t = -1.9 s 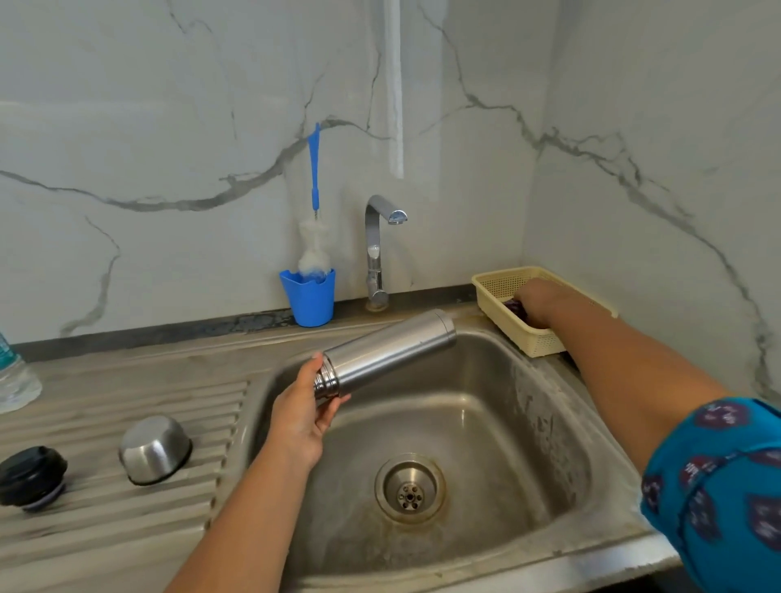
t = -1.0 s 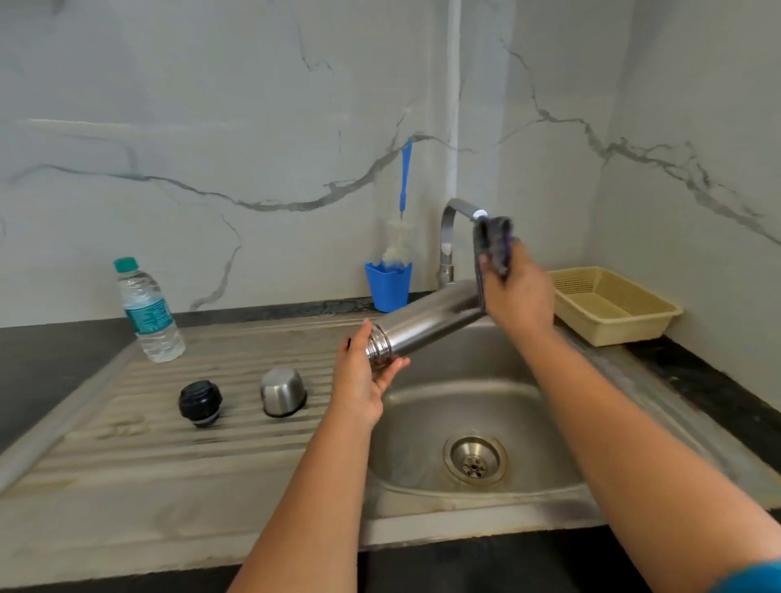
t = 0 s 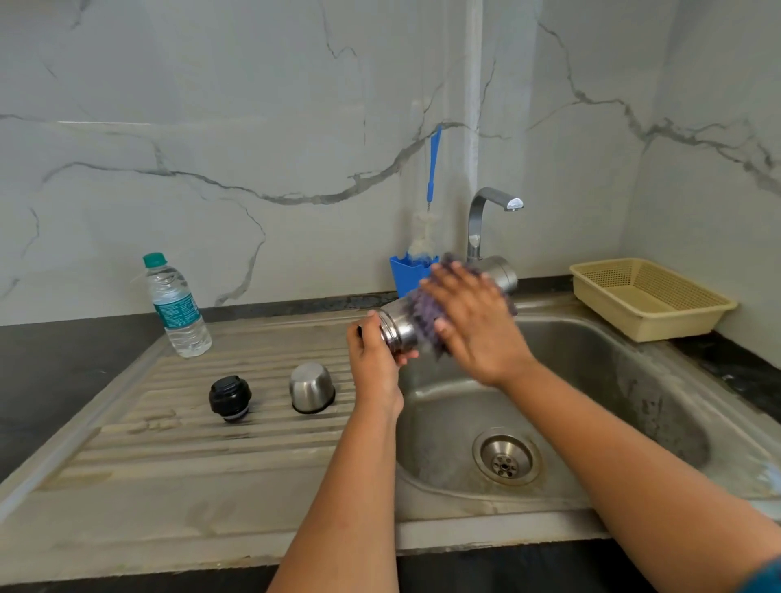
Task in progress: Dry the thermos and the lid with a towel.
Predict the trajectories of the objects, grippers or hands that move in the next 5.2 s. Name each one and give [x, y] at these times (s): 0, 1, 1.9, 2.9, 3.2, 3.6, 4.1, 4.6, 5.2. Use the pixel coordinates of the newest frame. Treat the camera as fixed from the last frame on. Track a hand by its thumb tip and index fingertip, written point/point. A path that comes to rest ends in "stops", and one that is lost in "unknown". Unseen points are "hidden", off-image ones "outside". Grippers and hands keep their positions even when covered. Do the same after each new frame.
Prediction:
stainless steel thermos: [444, 306] [433, 320] [468, 304] [504, 336] [465, 335] [472, 328] [452, 318] [449, 325] [448, 333]
purple checkered towel: [433, 308] [453, 322] [426, 315] [413, 332] [517, 319] [535, 318] [502, 284] [496, 304] [480, 308]
left hand: [372, 314]/[379, 318] [385, 310]/[388, 314] [376, 315]/[388, 327] [391, 316]/[391, 331] [391, 312]/[394, 330] [419, 312]/[411, 317] [395, 308]/[401, 321] [394, 305]/[393, 320] [392, 307]/[391, 322]
right hand: [439, 313]/[430, 277] [451, 349]/[447, 284] [425, 327]/[409, 292] [424, 302]/[415, 314] [520, 284]/[505, 296] [540, 275]/[518, 303] [512, 267]/[502, 261] [501, 271]/[490, 279] [480, 289]/[474, 301]

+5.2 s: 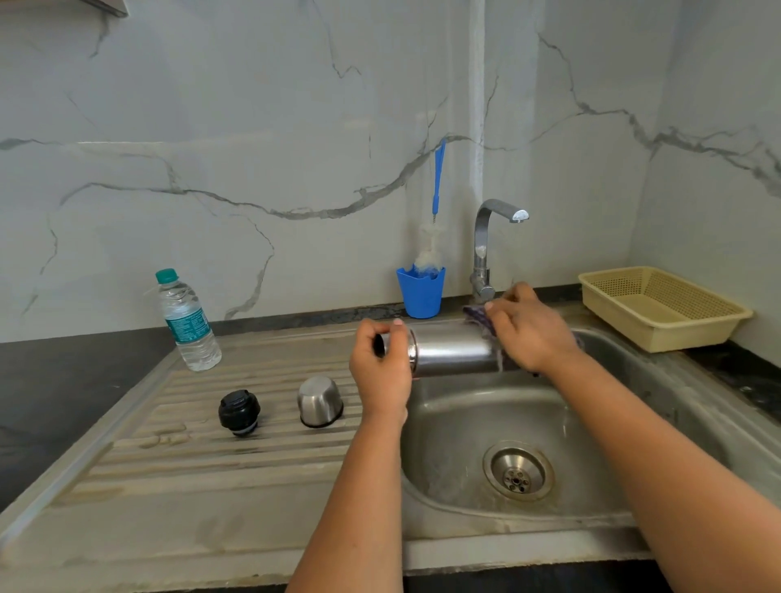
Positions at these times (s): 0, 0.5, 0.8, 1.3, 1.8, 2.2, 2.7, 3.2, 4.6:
stainless steel thermos: [455, 346] [466, 329] [481, 318] [467, 330] [499, 325] [459, 346] [480, 369] [476, 314] [424, 357]
purple checkered towel: [487, 320] [530, 324] [555, 304] [543, 307] [441, 323] [476, 321] [527, 336] [518, 341] [431, 314]
left hand: [398, 321]/[398, 336] [410, 311]/[404, 313] [389, 317]/[410, 353] [381, 341]/[402, 355] [386, 334]/[396, 341] [385, 324]/[392, 341] [377, 329]/[387, 341] [447, 340]/[420, 351] [461, 371]/[419, 343]
right hand: [487, 301]/[481, 313] [533, 282]/[512, 295] [572, 277]/[542, 269] [556, 276]/[527, 278] [405, 332]/[398, 314] [479, 299]/[475, 313] [502, 317]/[490, 338] [547, 266]/[500, 286] [430, 340]/[422, 292]

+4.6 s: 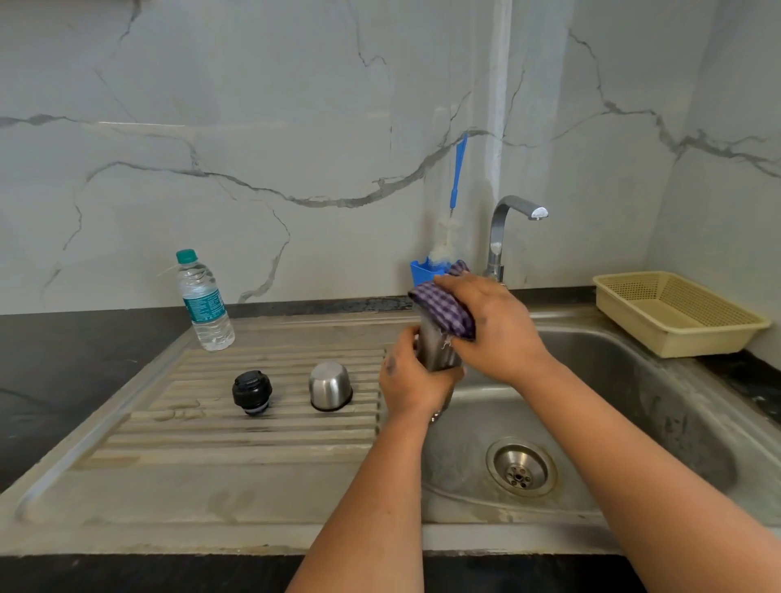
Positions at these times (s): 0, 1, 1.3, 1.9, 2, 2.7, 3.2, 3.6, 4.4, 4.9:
stainless steel thermos: [436, 348] [447, 334] [429, 326] [395, 321] [389, 317] [375, 317] [389, 307] [390, 290] [374, 313] [394, 308]
purple checkered towel: [445, 306] [461, 290] [517, 298] [457, 304] [460, 317] [446, 320] [473, 340] [475, 333] [447, 327] [485, 321]
left hand: [471, 364]/[431, 335] [481, 356]/[442, 325] [449, 327]/[415, 315] [397, 307]/[396, 314] [398, 306]/[395, 309] [383, 304]/[378, 310] [405, 303]/[386, 298] [399, 289]/[391, 292] [393, 307]/[389, 308] [405, 289]/[400, 292]
right hand: [443, 331]/[438, 284] [465, 307]/[449, 276] [536, 255]/[525, 259] [458, 319]/[449, 287] [461, 312]/[453, 283] [451, 348]/[441, 317] [462, 329]/[466, 301] [461, 329]/[481, 293] [440, 347]/[442, 310] [463, 317]/[472, 285]

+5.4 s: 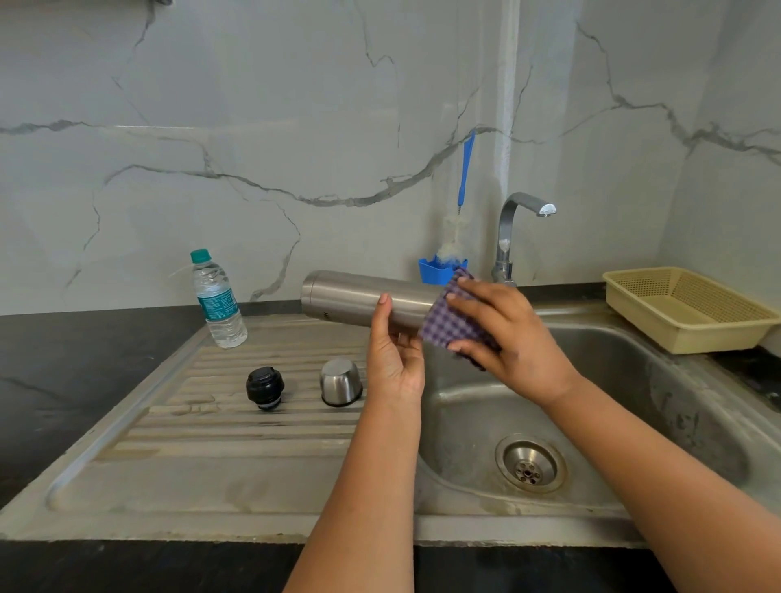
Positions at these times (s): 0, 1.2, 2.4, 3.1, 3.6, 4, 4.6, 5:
stainless steel thermos: [388, 303] [399, 299] [376, 284] [134, 346] [149, 343] stops
purple checkered towel: [456, 318] [483, 322] [489, 358] [278, 356] [282, 354] [280, 353] [323, 317] [430, 325]
black thermos stopper lid: [265, 386] [265, 386] [265, 386] [265, 386] [265, 386] [265, 386] [268, 384] [277, 355]
left hand: [395, 294]/[403, 293] [407, 287]/[402, 291] [420, 299]/[375, 280] [170, 356]/[130, 336] [180, 354]/[141, 334] [183, 356]/[144, 333] [257, 373]/[220, 352] [295, 368]/[273, 352]
right hand: [453, 335]/[453, 291] [462, 336]/[481, 293] [485, 320]/[466, 336] [269, 365]/[268, 359] [268, 362]/[273, 351] [267, 360]/[273, 344] [316, 325]/[322, 324] [424, 325]/[427, 320]

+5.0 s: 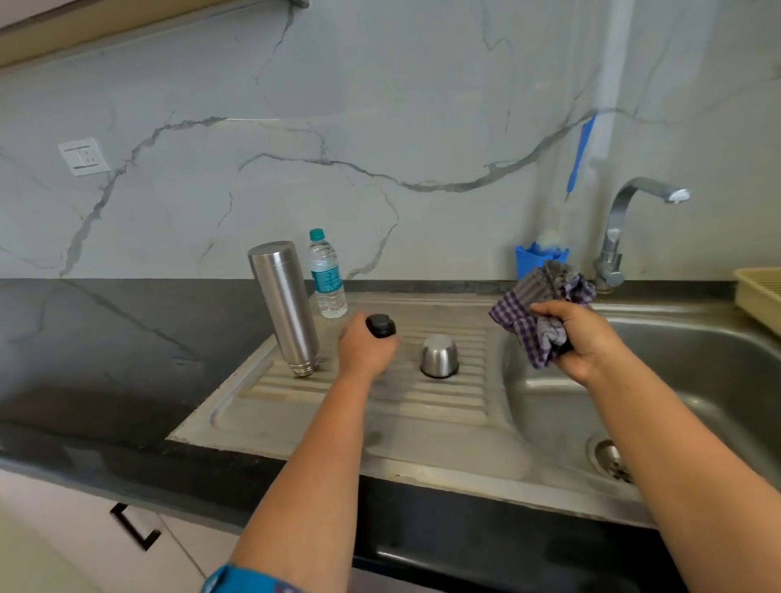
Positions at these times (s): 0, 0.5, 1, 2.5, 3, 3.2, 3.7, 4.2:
purple checkered towel: [539, 308] [640, 319] [574, 340] [568, 336] [575, 345] [575, 333] [580, 347] [592, 353]
black thermos stopper lid: [379, 326] [560, 338] [535, 337] [526, 335] [524, 320] [516, 320] [530, 325] [547, 336]
left hand: [402, 338]/[383, 323] [568, 326]/[554, 333] [566, 333]/[561, 312] [529, 317]/[523, 312] [528, 312]/[517, 308] [529, 312]/[512, 308] [531, 318]/[522, 312] [533, 313]/[547, 322]
right hand: [532, 308]/[536, 303] [674, 289]/[630, 288] [582, 310]/[558, 315] [566, 331]/[552, 315] [569, 319]/[557, 314] [575, 306]/[564, 306] [559, 329]/[557, 321] [574, 326]/[567, 323]

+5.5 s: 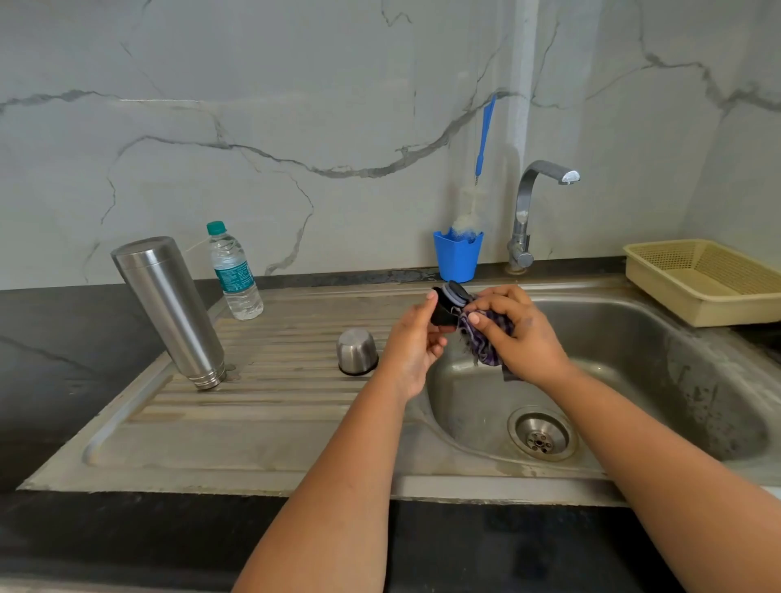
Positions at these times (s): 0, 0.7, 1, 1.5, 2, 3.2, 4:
purple checkered towel: [486, 335] [513, 336] [490, 346] [494, 351] [467, 317] [495, 353] [487, 301]
black thermos stopper lid: [449, 304] [455, 326] [446, 308] [445, 313] [445, 322] [470, 300] [447, 310]
left hand: [438, 297]/[450, 308] [472, 342]/[459, 305] [464, 316]/[438, 291] [463, 330]/[431, 293] [465, 324]/[451, 302] [478, 313]/[459, 286] [437, 303]/[438, 300]
right hand: [475, 317]/[471, 308] [502, 308]/[498, 308] [479, 320]/[475, 319] [488, 317]/[480, 328] [462, 307]/[459, 290] [489, 288]/[452, 326] [481, 316]/[474, 287]

